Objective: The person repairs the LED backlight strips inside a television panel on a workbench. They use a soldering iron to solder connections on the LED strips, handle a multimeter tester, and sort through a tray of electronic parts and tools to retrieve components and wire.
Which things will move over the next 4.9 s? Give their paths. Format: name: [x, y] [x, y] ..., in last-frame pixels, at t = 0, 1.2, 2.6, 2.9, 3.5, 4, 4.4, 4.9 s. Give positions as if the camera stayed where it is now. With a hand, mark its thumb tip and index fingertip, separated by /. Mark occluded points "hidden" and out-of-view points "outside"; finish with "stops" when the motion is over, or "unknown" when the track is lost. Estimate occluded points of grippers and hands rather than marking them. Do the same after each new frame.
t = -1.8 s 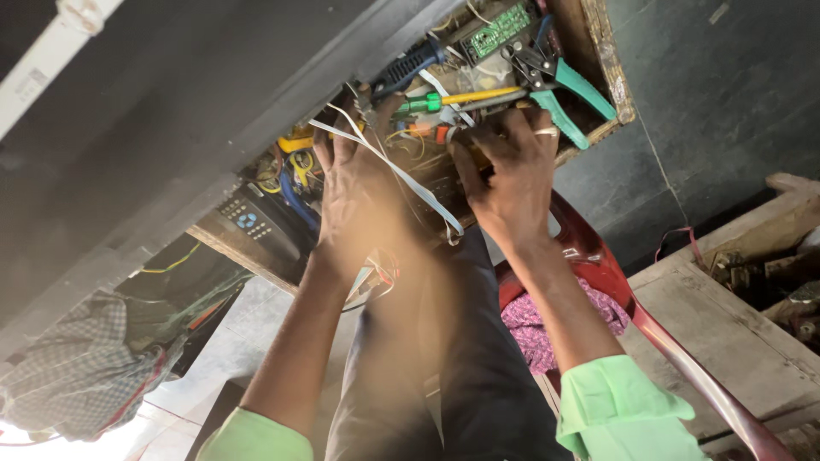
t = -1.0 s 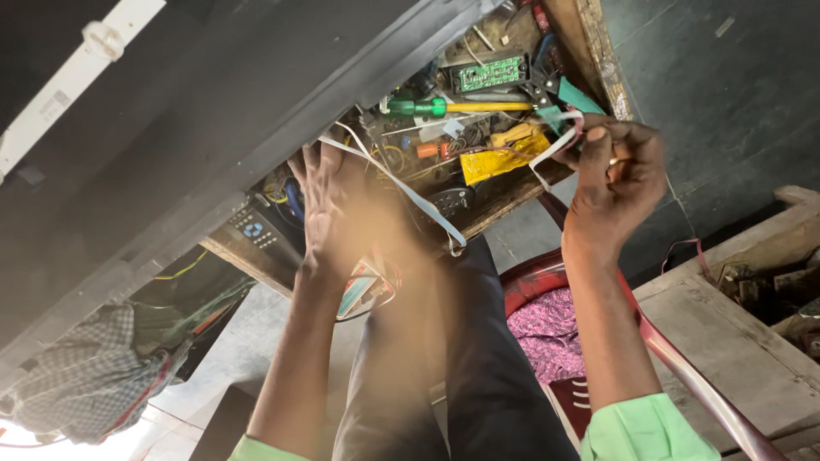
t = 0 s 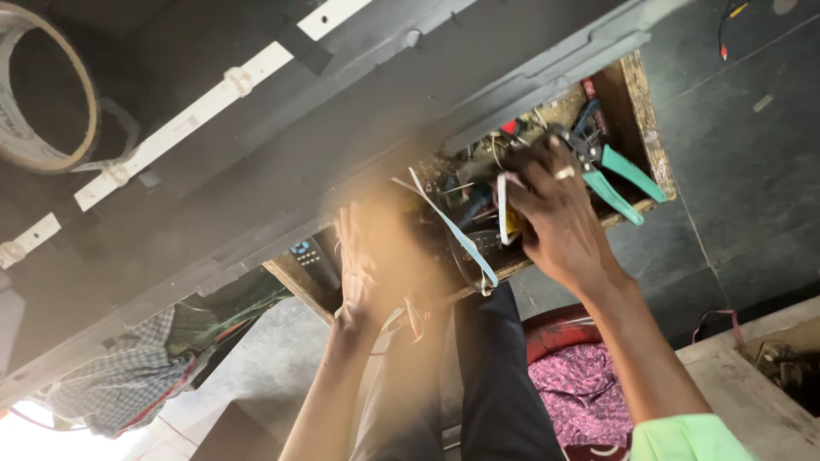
white LED tester box: [379, 313] [379, 313] [379, 313] [379, 313] [341, 329] [308, 343] [290, 337] [305, 324]
short white ribbon cable: [502, 207] [532, 220] [534, 220] [531, 221] [509, 223] stops
green circuit board: hidden [527, 195] [545, 178] stops
long black remote control: [480, 241] [480, 241] [480, 241] [480, 241] [480, 241] [480, 241] [464, 215] [450, 182]
left hand: [413, 237]/[402, 203] [434, 256]/[441, 246] [431, 207]/[423, 199] [429, 249]/[440, 203] [402, 333]/[368, 278] [335, 349]/[289, 323] [312, 337]/[252, 306] [328, 327]/[275, 292]
right hand: [521, 213]/[499, 180] [560, 215]/[555, 219] [590, 191]/[588, 180] [591, 184]/[584, 181] [451, 329]/[453, 311] [340, 341]/[338, 290] [468, 260]/[438, 238] [448, 280]/[429, 245]

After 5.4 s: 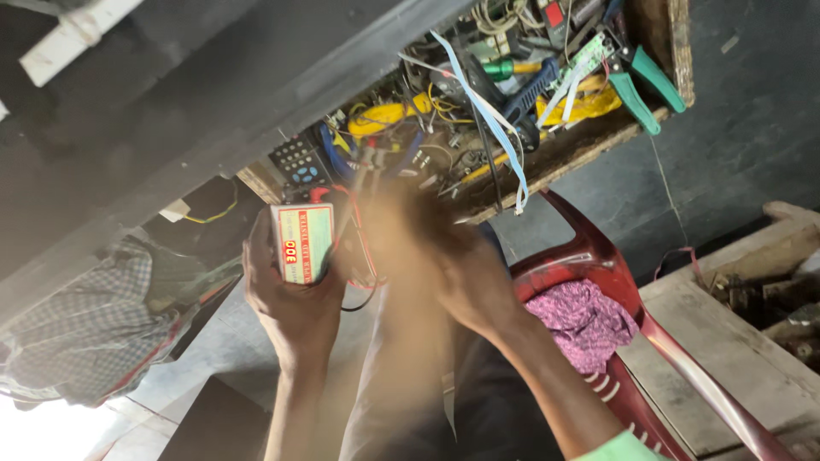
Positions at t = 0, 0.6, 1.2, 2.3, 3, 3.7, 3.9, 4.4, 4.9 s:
wooden tool drawer: [468, 128] [468, 128] [468, 128] [502, 111] [495, 139] [501, 139] [502, 135] [507, 139] [510, 131]
white LED tester box: [304, 242] [271, 236] [303, 236] [351, 217] [367, 241] [375, 241] stops
long black remote control: [468, 83] [487, 91] [409, 126] [457, 182] stops
dark blue-handled tool: [530, 90] [515, 105] hidden hidden hidden [489, 190] stops
left hand: [335, 245]/[272, 208] [313, 229]/[238, 202] [346, 235]/[271, 206] [401, 231]/[320, 195] [388, 252]/[334, 215] [427, 53]/[417, 18] [446, 87]/[440, 35] [431, 109]/[421, 59] [473, 133]/[462, 82]
right hand: [432, 252]/[409, 207] [510, 149]/[537, 84] [428, 222]/[409, 162] [517, 217]/[543, 209] [491, 240]/[507, 210] [491, 238]/[508, 208] [490, 235]/[504, 207] [491, 234]/[507, 204] [495, 232]/[514, 203]

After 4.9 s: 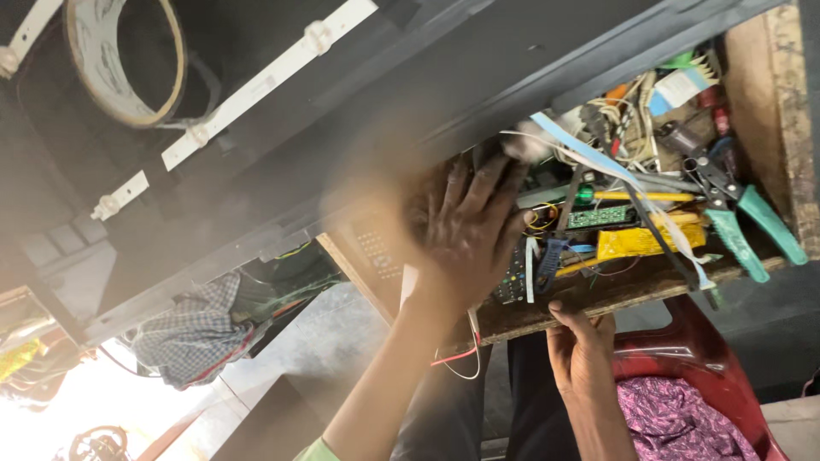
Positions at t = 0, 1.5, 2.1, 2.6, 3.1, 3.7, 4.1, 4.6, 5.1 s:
pink and white packet: [690, 42] [690, 42] [690, 42] [690, 42] [690, 42] [620, 126] [586, 132] [595, 151] [601, 168]
left hand: [528, 213]/[522, 162] [428, 251]/[430, 233] [578, 189]/[567, 165] [557, 194]/[534, 155] [536, 198]/[524, 181] [510, 181]/[506, 159] [514, 193]/[505, 115] [461, 202]/[463, 179] [433, 215]/[417, 194]
right hand: [557, 308]/[584, 279] [561, 305]/[584, 275] [555, 304]/[577, 275] [548, 300]/[565, 276] [686, 160]/[724, 112] [616, 221]/[599, 185] [599, 103]/[615, 114] [641, 208]/[616, 181] [655, 237]/[618, 209]

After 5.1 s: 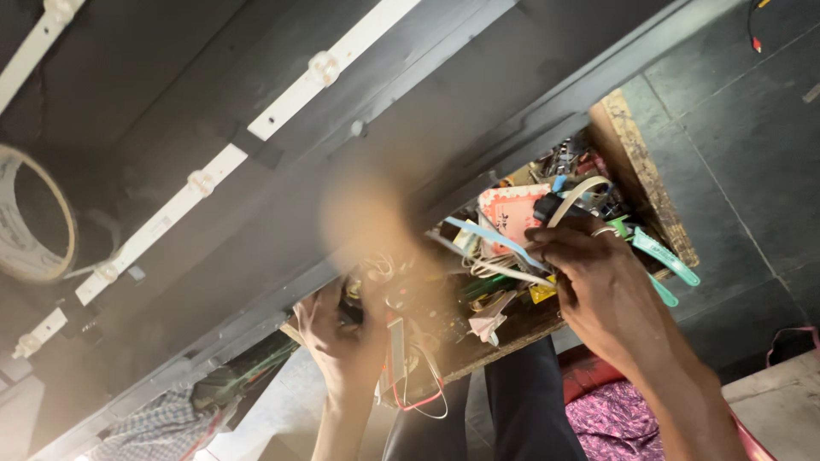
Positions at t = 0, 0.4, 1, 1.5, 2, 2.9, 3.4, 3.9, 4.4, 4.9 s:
wooden tool drawer: [487, 275] [487, 275] [487, 275] [487, 275] [487, 275] [498, 293] [496, 299] [477, 261] [451, 237] [451, 237]
pink and white packet: [512, 215] [520, 221] [530, 268] [530, 268] [530, 268] [530, 268] [530, 268] hidden hidden hidden
small thin wire piece: hidden hidden hidden hidden hidden hidden hidden [615, 242] outside outside
left hand: [369, 281]/[350, 264] [421, 228]/[412, 207] [405, 252]/[397, 236] [401, 248]/[392, 234] [403, 240]/[385, 216] [488, 420]/[489, 390] [475, 403]/[446, 346] [398, 354]/[406, 312] outside outside
right hand: [568, 272]/[533, 251] [523, 175]/[519, 186] [564, 200]/[554, 192] [509, 215]/[506, 174] [504, 174]/[486, 159] [716, 302]/[707, 305] [680, 318]/[674, 323] [637, 243]/[628, 235] outside outside

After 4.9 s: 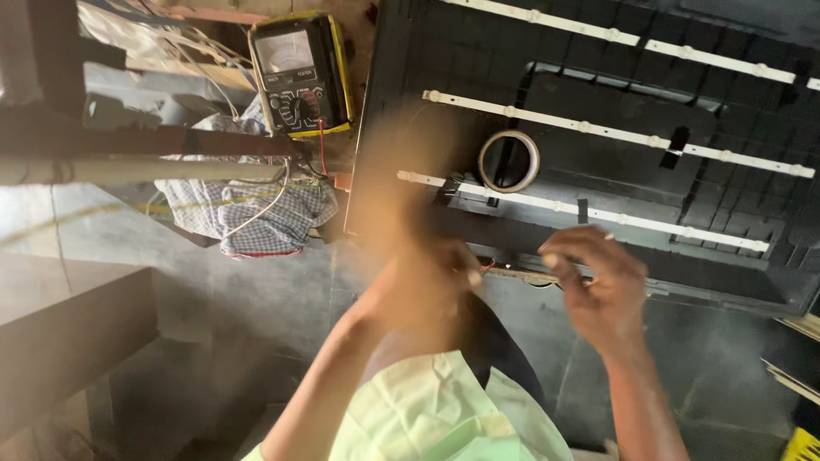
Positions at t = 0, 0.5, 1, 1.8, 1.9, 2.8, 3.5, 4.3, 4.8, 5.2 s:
small thin wire piece: [502, 275] [447, 184] [440, 167] hidden hidden hidden [449, 43] stops
left hand: [478, 276]/[473, 277] [440, 186]/[438, 190] [426, 176]/[428, 181] [446, 151]/[439, 158] [426, 118]/[417, 128] [407, 37]/[404, 32] [437, 40]/[439, 30] [438, 49]/[436, 39] stops
right hand: [538, 260]/[537, 252] [457, 196]/[458, 183] [454, 189]/[451, 168] [461, 177]/[467, 154] [469, 154]/[479, 142] [436, 69]/[445, 71] [456, 53]/[456, 30] [458, 52]/[460, 36] [455, 53]/[460, 45] [458, 59]/[459, 44]

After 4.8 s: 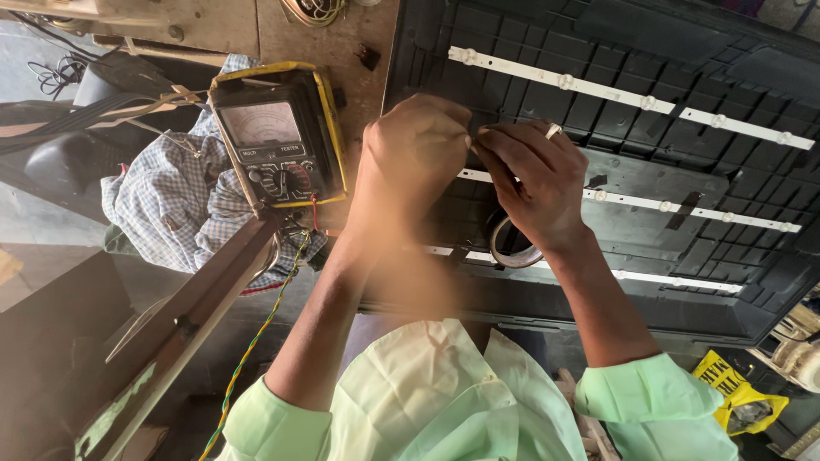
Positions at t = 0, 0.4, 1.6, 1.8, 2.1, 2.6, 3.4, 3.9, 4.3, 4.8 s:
small thin wire piece: [471, 137] [471, 136] [471, 136] [479, 131] [486, 115] [491, 115] [491, 119] [497, 121] [495, 121] [496, 128]
left hand: [458, 142]/[460, 132] [461, 146]/[461, 135] [462, 147]/[464, 134] [468, 142]/[465, 104] [480, 120]/[475, 127] [479, 115]/[474, 104] [480, 121]/[476, 114] [481, 123]/[476, 116] stops
right hand: [476, 143]/[484, 140] [479, 146]/[482, 136] [476, 147]/[480, 136] [483, 140]/[486, 127] [496, 128]/[493, 116] [500, 120]/[497, 121] [501, 123]/[500, 115] [517, 118]/[512, 118] [503, 129]/[504, 119] [506, 135]/[504, 130]

